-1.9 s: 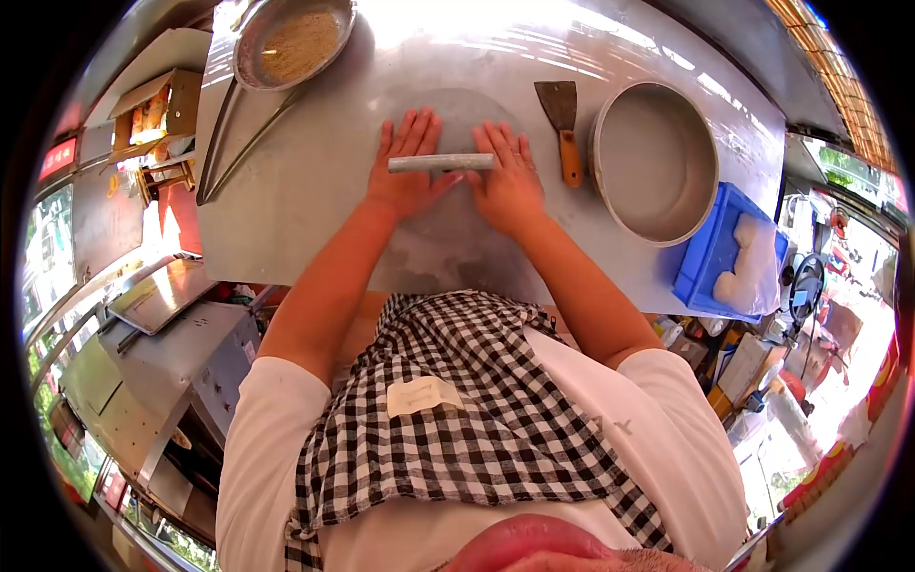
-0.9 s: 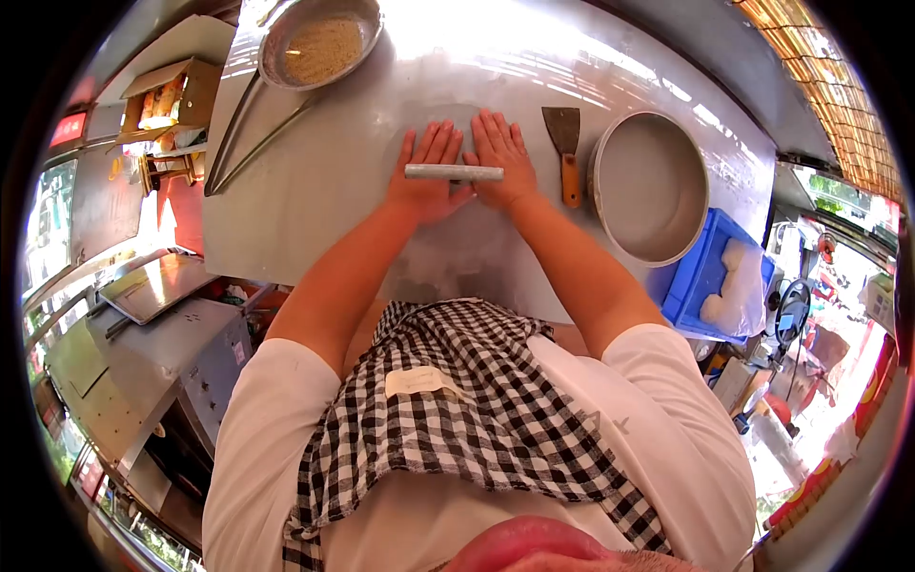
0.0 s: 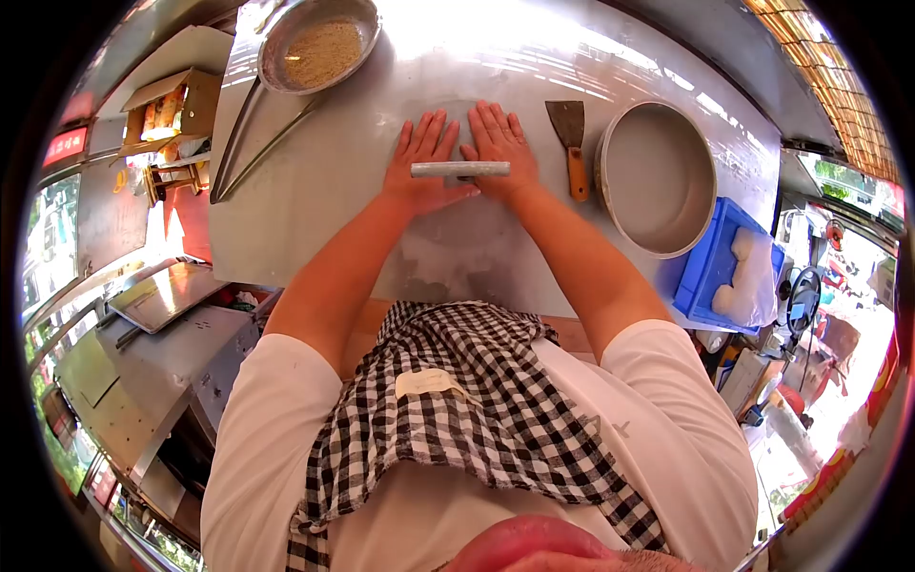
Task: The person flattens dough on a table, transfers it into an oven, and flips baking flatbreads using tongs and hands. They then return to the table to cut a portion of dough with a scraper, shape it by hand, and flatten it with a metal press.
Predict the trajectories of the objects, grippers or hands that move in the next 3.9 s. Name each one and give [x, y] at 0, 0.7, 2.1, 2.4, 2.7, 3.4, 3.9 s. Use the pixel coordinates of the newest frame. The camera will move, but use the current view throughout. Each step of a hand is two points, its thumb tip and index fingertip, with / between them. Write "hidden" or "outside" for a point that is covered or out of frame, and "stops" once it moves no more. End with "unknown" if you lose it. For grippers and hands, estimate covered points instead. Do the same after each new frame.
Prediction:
left hand: [472, 184]/[453, 122] [468, 184]/[449, 128] [481, 200]/[460, 141] [479, 200]/[459, 139] [467, 180]/[433, 122] stops

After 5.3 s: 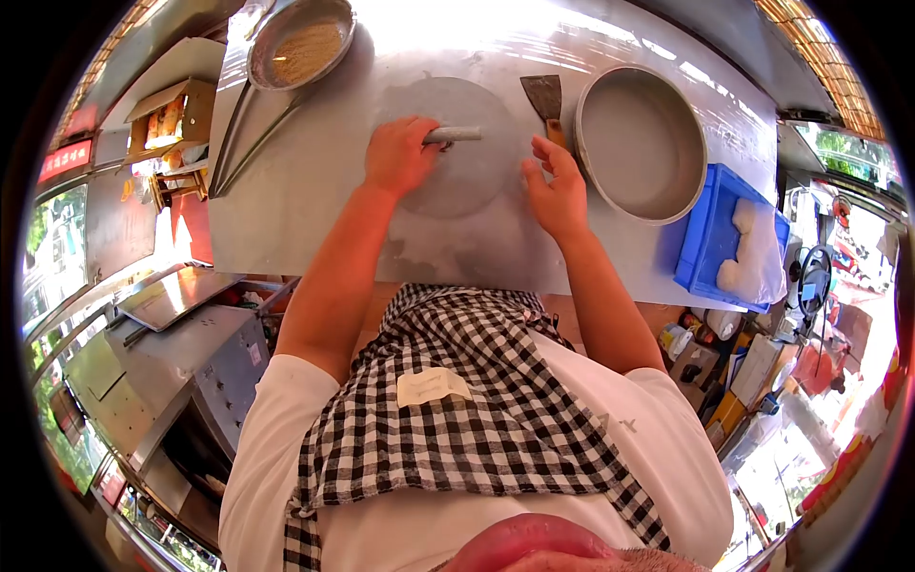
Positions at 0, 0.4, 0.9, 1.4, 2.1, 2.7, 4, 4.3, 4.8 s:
round metal dough press with bar handle: [446, 146] [410, 118] [288, 202] [293, 208] stops
flattened raw dough round: hidden [432, 144] [432, 144] [432, 144] [432, 144] [432, 144] [393, 256] [344, 290] [251, 460]
left hand: [439, 142]/[436, 133] [378, 124]/[368, 111] [269, 206]/[259, 203] [290, 196]/[265, 178] [461, 226]/[461, 180] [467, 219]/[456, 172] [390, 222]/[390, 212] [368, 271]/[339, 255] [244, 483]/[216, 449]
right hand: [525, 163]/[536, 140] [539, 167]/[545, 146] [499, 160]/[505, 148] [449, 103]/[427, 113] [466, 95]/[476, 78] [463, 110]/[471, 106] [416, 323]/[414, 307] [397, 364]/[375, 345] [318, 437]/[305, 426]

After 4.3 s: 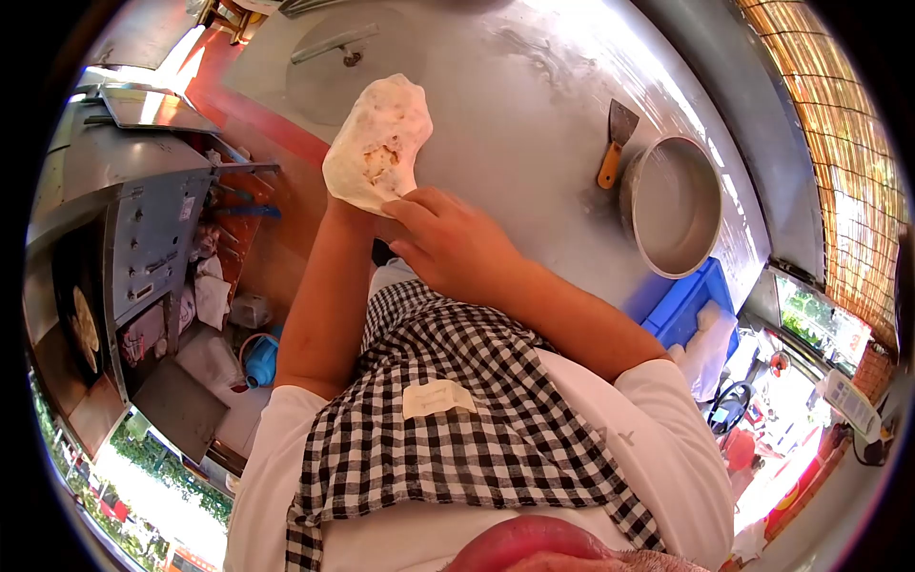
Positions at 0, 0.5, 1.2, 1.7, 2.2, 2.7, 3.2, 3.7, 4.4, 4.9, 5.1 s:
flattened raw dough round: [379, 146] [132, 292] [80, 371] [98, 406] [109, 416] [95, 416] [80, 366] [74, 358] [72, 381] [75, 379] [83, 385]
long metal tongs: [307, 6] [307, 6] [307, 6] [307, 6] [307, 6] [307, 6] [307, 6] [307, 6] outside hidden hidden
left hand: [416, 144]/[398, 112] [108, 314]/[102, 248] [69, 379]/[56, 361] [87, 427]/[79, 411] [97, 425]/[94, 417] [82, 404]/[78, 400] [75, 367]/[66, 362] [65, 348]/[59, 347] [60, 370]/[54, 367] [66, 375]/[58, 375] [72, 384]/[67, 383]
right hand: [400, 247]/[391, 211] [229, 304]/[220, 281] [127, 281]/[125, 270] [87, 337]/[86, 327] [72, 355]/[71, 345] [73, 352]/[74, 344] [106, 279]/[111, 266] [242, 61]/[259, 50] outside/[346, 20] [112, 125]/[138, 88] unknown

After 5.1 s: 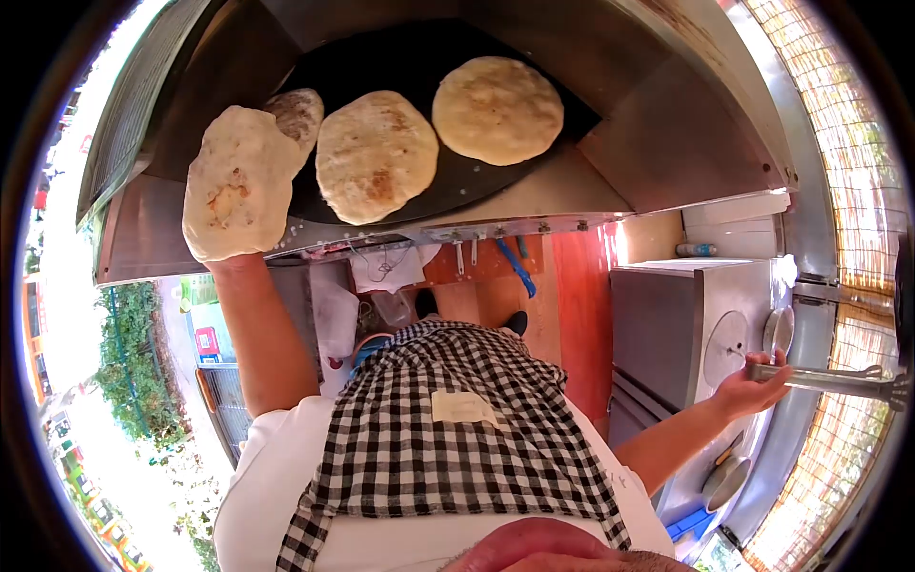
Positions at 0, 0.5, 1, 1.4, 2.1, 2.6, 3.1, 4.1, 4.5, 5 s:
flattened raw dough round: [240, 186] [232, 220] [234, 236] [235, 245] [235, 240] [229, 242] [223, 248] [218, 261] [225, 248] [223, 249]
long metal tongs: [829, 380] [591, 203] [513, 244] [515, 245] [465, 232] [468, 241] [539, 268] [409, 230] [418, 236] [435, 242]
left hand: [247, 169]/[233, 149] [198, 224]/[211, 194] [203, 238]/[213, 208] [204, 244]/[215, 212] [199, 249]/[212, 215] [195, 245]/[209, 211] [194, 246]/[205, 216] [197, 264]/[204, 237] [191, 258]/[203, 224] [194, 254]/[203, 223]
right hand: [785, 369]/[793, 357] [556, 327]/[563, 292] [548, 321]/[537, 314] [552, 312]/[541, 308] [499, 285]/[491, 288] [498, 300]/[486, 295] [564, 340]/[554, 335] [451, 276]/[443, 279] [457, 285]/[449, 284] [472, 293]/[463, 292]

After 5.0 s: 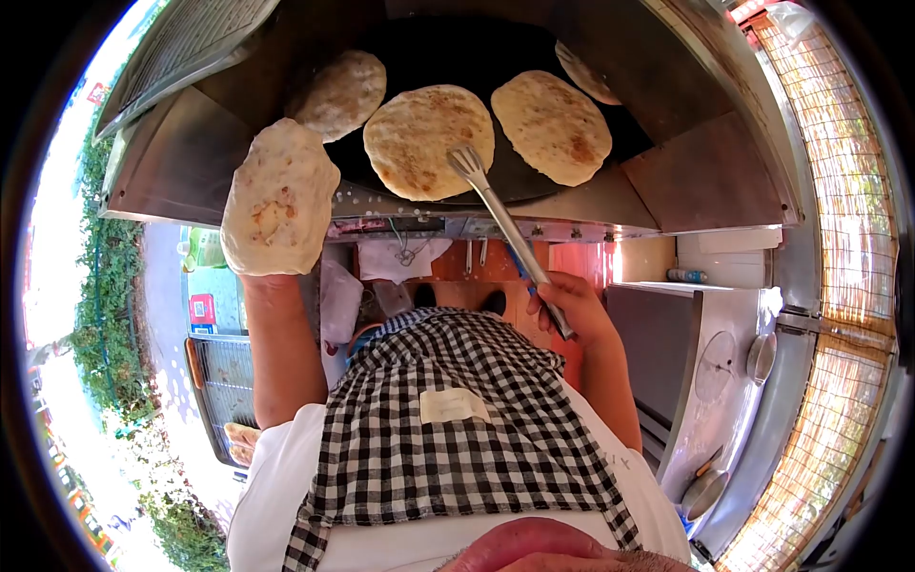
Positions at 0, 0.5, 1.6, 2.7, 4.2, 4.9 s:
flattened raw dough round: [280, 199] [282, 197] [367, 139] [406, 140] [372, 146] [402, 148]
long metal tongs: [510, 233] [544, 247] [571, 250] [522, 237] [564, 211] [590, 212]
left hand: [242, 198]/[261, 164] [245, 189]/[272, 152] [391, 126]/[393, 87] [457, 180]/[470, 116] [346, 124]/[373, 91] [368, 126]/[395, 97]
right hand: [541, 287]/[527, 285] [568, 305]/[554, 302] [593, 319]/[575, 311] [583, 334]/[574, 308] [594, 292]/[583, 277] [620, 292]/[610, 280]

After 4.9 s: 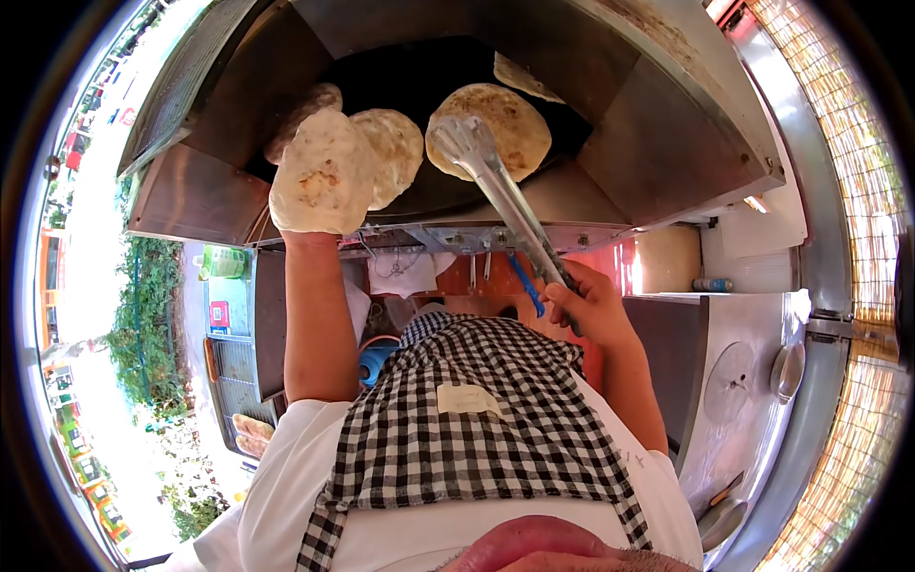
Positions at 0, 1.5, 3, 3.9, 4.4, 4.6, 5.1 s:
flattened raw dough round: [323, 173] [300, 164] [308, 152] [324, 171] [308, 176] [294, 177] [287, 179]
long metal tongs: [508, 207] [487, 186] [755, 395] [718, 375] [719, 374] [721, 375] [729, 381]
left hand: [291, 160]/[312, 133] [317, 161]/[322, 129] [325, 138]/[324, 114] [343, 157]/[343, 127] [335, 168]/[326, 134] [319, 167]/[305, 136] [253, 177]/[273, 141]
right hand: [547, 291]/[542, 279] [515, 278]/[516, 263] [727, 378]/[720, 391] [699, 384]/[691, 382] [706, 394]/[692, 387] [712, 385]/[699, 385] [717, 400]/[715, 392]

